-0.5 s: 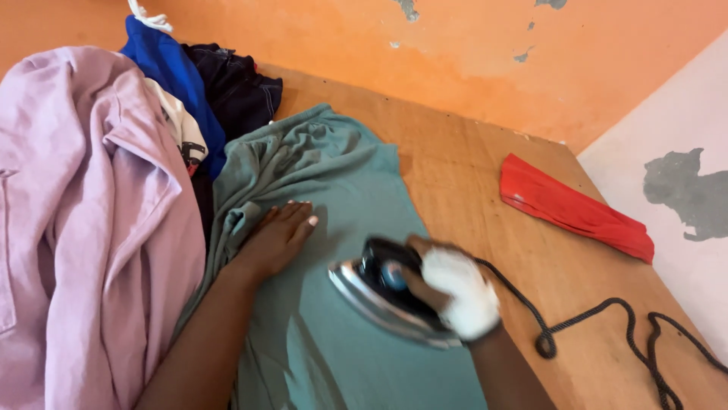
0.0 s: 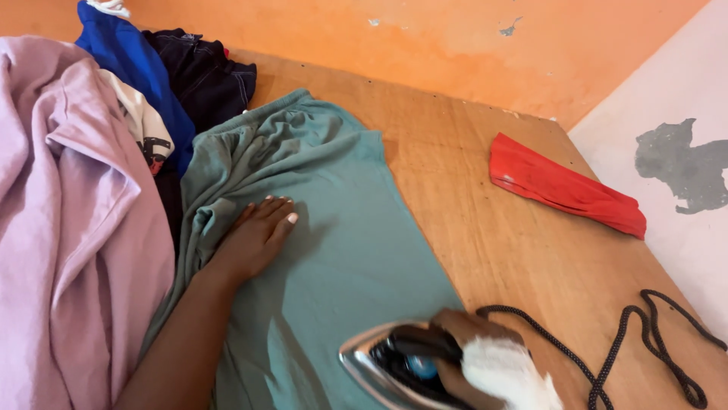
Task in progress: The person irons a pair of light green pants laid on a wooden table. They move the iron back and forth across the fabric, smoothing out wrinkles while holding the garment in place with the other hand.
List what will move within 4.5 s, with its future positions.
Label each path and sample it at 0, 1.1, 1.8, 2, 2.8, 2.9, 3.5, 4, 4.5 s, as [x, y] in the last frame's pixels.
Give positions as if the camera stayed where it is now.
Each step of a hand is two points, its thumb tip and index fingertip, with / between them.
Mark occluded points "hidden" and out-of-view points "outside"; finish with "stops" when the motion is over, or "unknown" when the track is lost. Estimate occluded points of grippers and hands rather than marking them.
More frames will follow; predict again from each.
black and silver clothes iron: [419, 374] [355, 287] [326, 277] [314, 227] [360, 392] [373, 394] [309, 230] [321, 274] [394, 386]
left hand: [289, 220]/[293, 203] [287, 211]/[289, 198] [261, 191]/[272, 187] [263, 190]/[271, 184] [248, 186]/[261, 181] [252, 188]/[264, 181] [257, 188]/[266, 179] [254, 184]/[262, 175] [257, 190]/[263, 178]
right hand: [446, 362]/[443, 337] [355, 265]/[378, 259] [315, 248]/[336, 238] [300, 200]/[326, 196] [381, 388]/[377, 338] [397, 403]/[372, 346] [294, 204]/[308, 190] [314, 248]/[338, 237] [416, 395]/[413, 322]

